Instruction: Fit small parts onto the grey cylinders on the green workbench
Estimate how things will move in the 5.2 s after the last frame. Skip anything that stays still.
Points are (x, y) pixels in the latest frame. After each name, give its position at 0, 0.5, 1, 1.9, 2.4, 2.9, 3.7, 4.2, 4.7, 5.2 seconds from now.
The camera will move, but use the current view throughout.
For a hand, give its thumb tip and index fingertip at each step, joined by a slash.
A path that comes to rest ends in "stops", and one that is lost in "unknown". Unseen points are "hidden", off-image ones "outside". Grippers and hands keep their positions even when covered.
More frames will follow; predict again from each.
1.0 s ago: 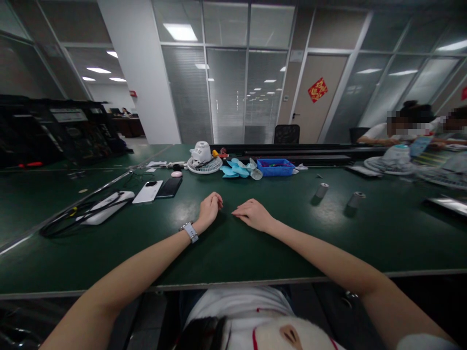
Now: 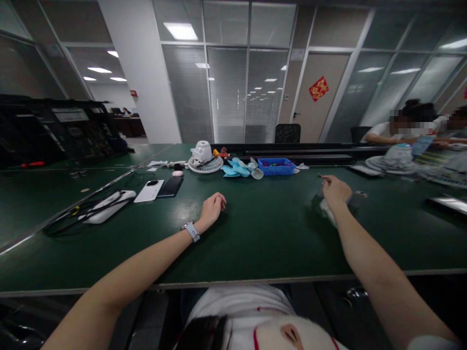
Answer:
grey metal cylinder: (322, 191) (322, 190) (323, 190) (241, 209) (238, 211) (238, 209) (304, 181) (318, 190) stops
left hand: (220, 199)/(225, 203) (220, 200)/(225, 203) (220, 200)/(225, 203) (241, 205)/(243, 203) (238, 204)/(240, 207) (231, 196)/(229, 195) (234, 201)/(231, 204) (221, 197)/(225, 204) stops
right hand: (326, 181)/(325, 178) (327, 181)/(325, 180) (320, 184)/(326, 180) (236, 217)/(238, 190) (234, 219)/(235, 197) (235, 219)/(235, 197) (297, 183)/(302, 175) (286, 186)/(291, 175) (241, 215)/(231, 213) (315, 180)/(308, 175)

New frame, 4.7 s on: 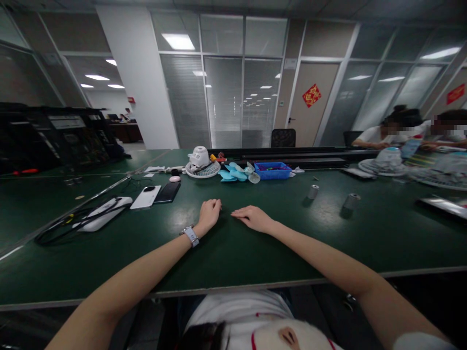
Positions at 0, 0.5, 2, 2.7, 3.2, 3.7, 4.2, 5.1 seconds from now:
grey metal cylinder: (313, 192) (313, 192) (313, 192) (313, 192) (313, 192) (307, 187) (238, 212) (236, 213)
left hand: (220, 200)/(221, 211) (221, 200)/(222, 210) (218, 204)/(215, 198) (218, 204)/(215, 199) (218, 204)/(215, 199) (218, 202)/(217, 197) (236, 208)/(237, 199) (228, 202)/(223, 201)
right hand: (238, 219)/(229, 217) (310, 183)/(303, 178) (315, 186)/(310, 185) (315, 186)/(310, 185) (311, 185)/(312, 183) (298, 188)/(309, 178) (234, 221)/(235, 195) (232, 223)/(234, 196)

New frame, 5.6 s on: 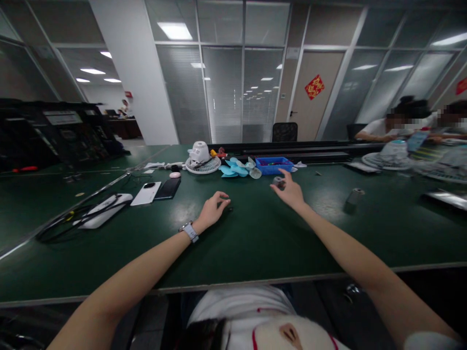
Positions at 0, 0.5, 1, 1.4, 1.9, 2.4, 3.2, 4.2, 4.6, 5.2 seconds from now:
grey metal cylinder: (279, 183) (316, 186) (315, 188) (315, 188) (315, 188) (315, 188) (315, 188) (316, 186) (294, 193) (238, 210)
left hand: (229, 202)/(228, 199) (219, 198)/(222, 197) (219, 198)/(222, 197) (220, 198)/(223, 198) (221, 199)/(224, 198) (221, 199)/(224, 199) (221, 200)/(225, 199) (222, 200)/(225, 199) (222, 199)/(226, 199) (239, 204)/(241, 199)
right hand: (273, 187)/(281, 172) (307, 183)/(322, 173) (233, 217)/(227, 214) (267, 190)/(263, 188) (318, 180)/(318, 179) (316, 180)/(317, 180) (313, 182)/(316, 181) (310, 185)/(318, 185) unknown

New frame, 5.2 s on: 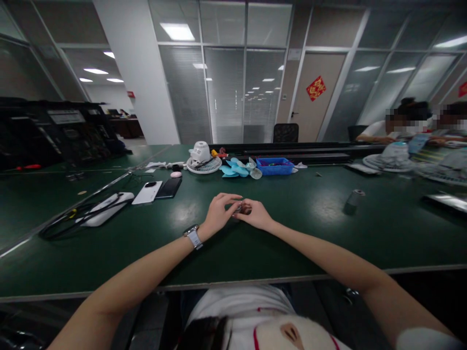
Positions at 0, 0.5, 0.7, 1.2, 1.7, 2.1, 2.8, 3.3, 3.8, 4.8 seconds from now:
grey metal cylinder: (238, 209) (237, 211) (236, 209) (267, 186) (318, 185) stops
left hand: (239, 203)/(242, 198) (236, 202)/(238, 201) (230, 196)/(229, 195) (234, 208)/(231, 200) (216, 196)/(219, 195) (217, 196)/(220, 196) stops
right hand: (233, 217)/(237, 210) (233, 218)/(236, 209) (233, 217)/(236, 209) (263, 191)/(268, 188) (310, 184)/(323, 180) (237, 217)/(230, 205) (238, 212)/(234, 211) (305, 178)/(304, 176) (321, 181)/(320, 177) (321, 180)/(321, 178)

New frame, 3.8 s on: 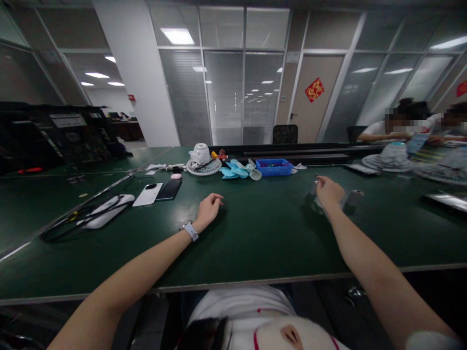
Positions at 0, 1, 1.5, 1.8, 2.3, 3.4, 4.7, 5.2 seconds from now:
grey metal cylinder: (315, 189) (315, 189) (319, 186) (318, 186) (319, 186) (238, 208) (286, 181) (315, 187)
left hand: (219, 199)/(222, 198) (220, 199)/(223, 198) (219, 199)/(223, 199) (220, 199)/(223, 199) (220, 199)/(223, 199) (238, 205)/(240, 202) (230, 204)/(228, 200) (217, 197)/(221, 197)
right hand: (320, 181)/(319, 178) (320, 181)/(320, 179) (317, 182)/(318, 181) (313, 185)/(319, 181) (312, 185)/(319, 182) (234, 214)/(235, 207) (280, 183)/(285, 180) (302, 183)/(313, 175)

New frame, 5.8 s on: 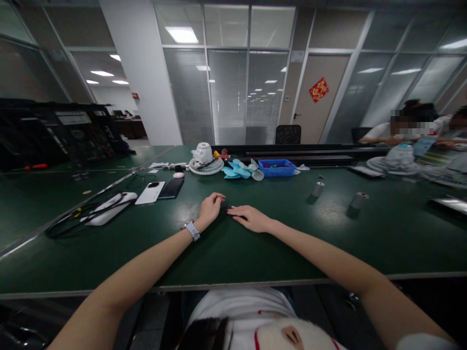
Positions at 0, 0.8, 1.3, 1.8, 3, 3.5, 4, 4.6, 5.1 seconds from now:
grey metal cylinder: (319, 189) (319, 189) (319, 189) (319, 189) (319, 189) (317, 188) (321, 189) (241, 207) (238, 211)
left hand: (219, 197)/(224, 197) (220, 197)/(225, 198) (220, 198)/(225, 198) (221, 198)/(225, 198) (221, 198)/(226, 198) (221, 198)/(226, 199) (221, 198)/(226, 198) (239, 206)/(239, 191) (239, 200)/(236, 196)
right hand: (234, 219)/(225, 215) (316, 184)/(310, 182) (316, 186)/(310, 183) (317, 186)/(311, 184) (314, 186)/(310, 185) (315, 186)/(314, 181) (312, 189)/(322, 185) (237, 215)/(239, 203) (235, 219)/(238, 206)

